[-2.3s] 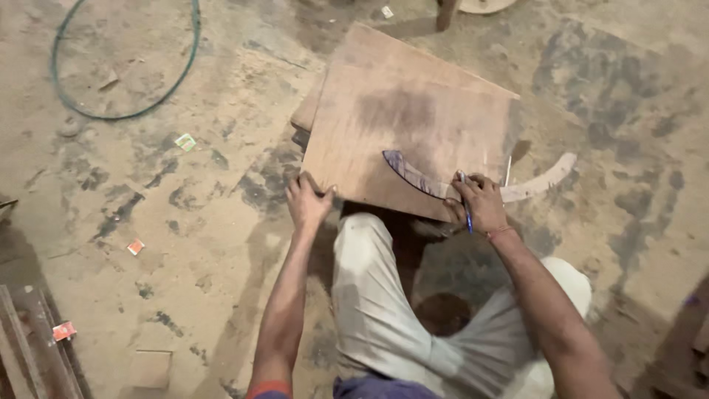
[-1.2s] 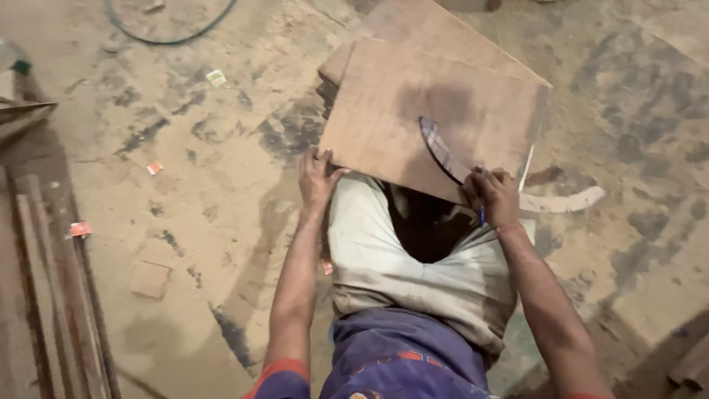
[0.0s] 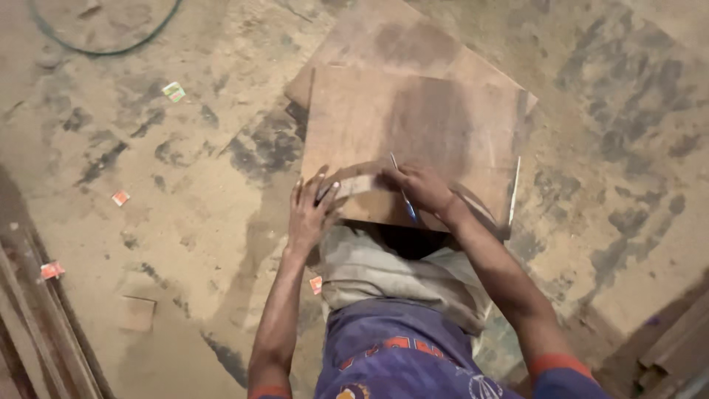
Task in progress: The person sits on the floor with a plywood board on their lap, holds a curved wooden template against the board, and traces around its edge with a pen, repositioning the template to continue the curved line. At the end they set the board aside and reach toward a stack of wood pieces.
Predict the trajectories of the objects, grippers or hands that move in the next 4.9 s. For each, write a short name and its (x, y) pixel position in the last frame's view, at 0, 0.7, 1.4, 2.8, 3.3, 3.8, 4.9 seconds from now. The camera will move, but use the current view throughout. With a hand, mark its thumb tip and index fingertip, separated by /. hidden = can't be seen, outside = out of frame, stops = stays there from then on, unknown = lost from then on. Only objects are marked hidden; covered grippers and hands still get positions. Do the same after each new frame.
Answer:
curved wooden template: (408, 180) (404, 183) (435, 175) (404, 168) (409, 177) stops
blue ballpoint pen: (404, 193) (514, 262) (533, 267) (491, 230) (502, 254) stops
left hand: (344, 210)/(337, 182) (314, 223)/(311, 207) (330, 219)/(324, 199) (342, 205)/(327, 175) (315, 217)/(314, 201) (315, 217)/(314, 207) (310, 217)/(312, 207)
right hand: (394, 182)/(382, 169) (497, 255)/(496, 225) (533, 226)/(532, 217) (479, 224)/(491, 202) (501, 241)/(498, 229) stops

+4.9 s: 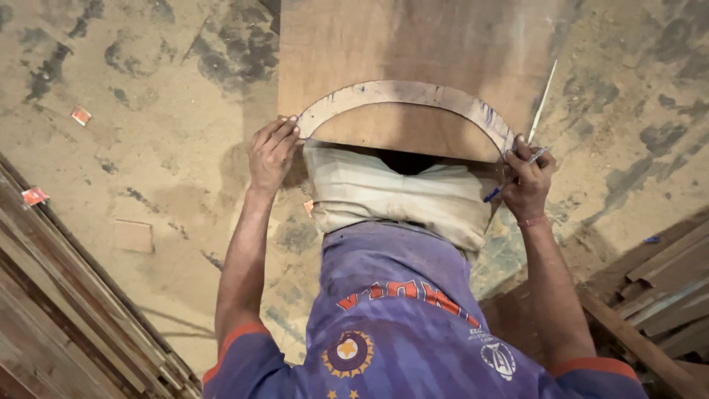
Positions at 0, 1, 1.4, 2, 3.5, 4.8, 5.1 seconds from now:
rectangular plywood board: (414, 60) (414, 60) (414, 60) (414, 60) (426, 31) (411, 56) (417, 56)
curved wooden template: (412, 92) (412, 92) (411, 87) (413, 58) (423, 19) (426, 22) (431, 23)
blue ballpoint pen: (513, 176) (512, 177) (503, 156) (415, 105) (572, 4) outside outside
left hand: (296, 141)/(297, 129) (300, 141)/(297, 129) (312, 150)/(295, 132) (408, 149)/(408, 138) outside outside outside
right hand: (506, 167)/(507, 155) (506, 165)/(507, 155) (493, 147)/(505, 129) (407, 114)/(421, 79) (549, 5)/outside outside outside

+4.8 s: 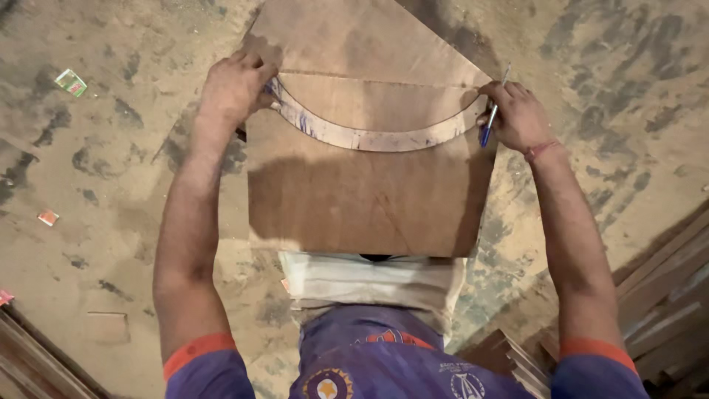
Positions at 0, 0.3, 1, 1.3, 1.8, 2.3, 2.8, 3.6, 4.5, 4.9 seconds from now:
blue ballpoint pen: (494, 111) (490, 107) (488, 106) (487, 104) (488, 105) (486, 111) (429, 69) (309, 70) (395, 122) (484, 89)
left hand: (270, 103)/(271, 70) (292, 115)/(276, 80) (316, 116)/(301, 99) (370, 136)/(330, 116) (343, 128)/(312, 102) (412, 139)/(363, 130) (407, 140)/(362, 128) (407, 180)/(368, 134) (395, 188)/(371, 138) (391, 187)/(369, 137)
right hand: (480, 117)/(482, 92) (482, 113)/(481, 89) (489, 107)/(480, 86) (487, 108)/(478, 89) (485, 108)/(481, 93) (484, 111)/(478, 91) (401, 67)/(387, 67) (283, 74)/(284, 67) (386, 132)/(381, 125) (475, 103)/(466, 99)

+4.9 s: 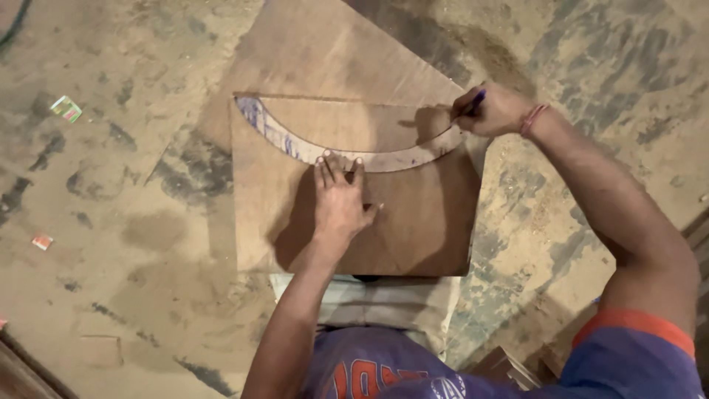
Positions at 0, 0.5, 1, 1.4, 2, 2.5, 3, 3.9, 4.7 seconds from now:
curved wooden template: (357, 162) (358, 166) (367, 172) (370, 166) (372, 162) (375, 161) (379, 162) (365, 164) (364, 164)
blue ballpoint pen: (469, 107) (499, 120) (433, 149) (411, 183) (408, 186) (329, 158) (247, 128) (398, 200) (504, 139)
left hand: (379, 206)/(356, 157) (377, 211)/(356, 162) (380, 212)/(359, 167) (350, 197)/(358, 164) (362, 155)/(348, 153) (397, 160)/(381, 157) (405, 162)/(389, 159) (387, 168)/(370, 157) (385, 168)/(354, 143)
right hand: (460, 122)/(451, 117) (472, 121)/(465, 116) (412, 152)/(412, 144) (400, 168)/(393, 152) (391, 175)/(392, 156) (313, 184)/(305, 167) (234, 113)/(233, 107) (384, 187)/(381, 179) (492, 123)/(494, 121)

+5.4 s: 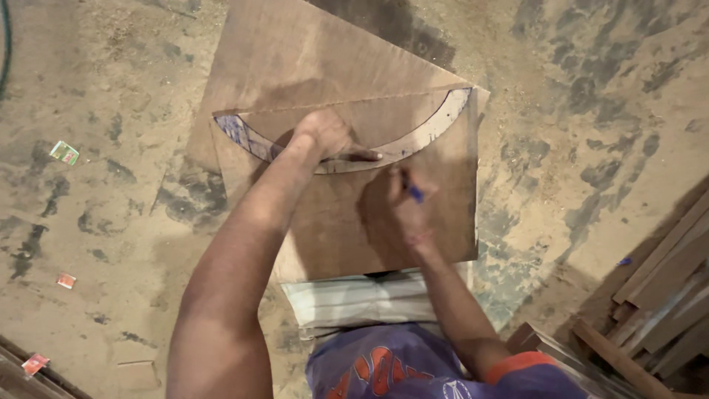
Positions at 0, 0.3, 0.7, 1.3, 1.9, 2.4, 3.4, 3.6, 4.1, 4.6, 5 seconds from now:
curved wooden template: (352, 163) (352, 161) (356, 157) (353, 203) (355, 195) (356, 194) (367, 192) (365, 193) (357, 192) (358, 189) (362, 189)
blue ballpoint pen: (410, 186) (390, 191) (429, 146) (464, 175) (471, 156) (475, 161) (477, 159) (474, 163) (468, 160) stops
left hand: (370, 163)/(351, 149) (349, 146)/(355, 143) (312, 140)/(325, 101) (270, 185)/(233, 163) (258, 167)/(228, 154) (261, 176)/(230, 155) (270, 174)/(234, 152) (268, 174)/(234, 154) (269, 177)/(260, 169) (379, 215)/(356, 185) (386, 222)/(369, 182)
right hand: (392, 168)/(396, 173) (370, 179)/(369, 179) (415, 146)/(420, 117) (451, 160)/(470, 138) (459, 146)/(475, 121) (460, 148)/(477, 126) (458, 146)/(479, 123) (453, 146)/(476, 122) stops

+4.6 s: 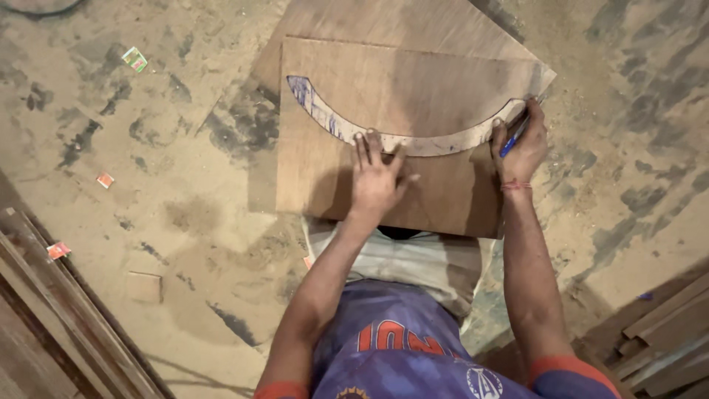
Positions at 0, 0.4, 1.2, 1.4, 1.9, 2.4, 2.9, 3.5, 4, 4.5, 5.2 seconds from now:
curved wooden template: (401, 145) (405, 148) (418, 151) (418, 150) (410, 149) (407, 149) (392, 149) (392, 148) (390, 148) (399, 147) (409, 145)
blue ballpoint pen: (516, 134) (519, 137) (320, 46) (318, 50) (344, 83) (401, 127) (500, 113) (546, 81) (577, 82) (483, 174) (481, 176)
left hand: (415, 175)/(400, 141) (419, 185)/(413, 143) (408, 178)/(425, 149) (410, 178)/(426, 149) (409, 183)/(422, 150) (402, 178)/(409, 166) (389, 189)/(409, 147) (383, 188)/(407, 147) (384, 191)/(405, 148) (393, 152)/(397, 149) (412, 142)/(404, 142)
right hand: (498, 121)/(533, 100) (500, 122)/(531, 99) (299, 64)/(296, 61) (298, 68)/(296, 63) (331, 91)/(323, 86) (383, 135)/(384, 129) (491, 122)/(484, 117) (521, 98)/(514, 93) (552, 100)/(548, 94) (474, 155)/(478, 139) (469, 158)/(473, 143)

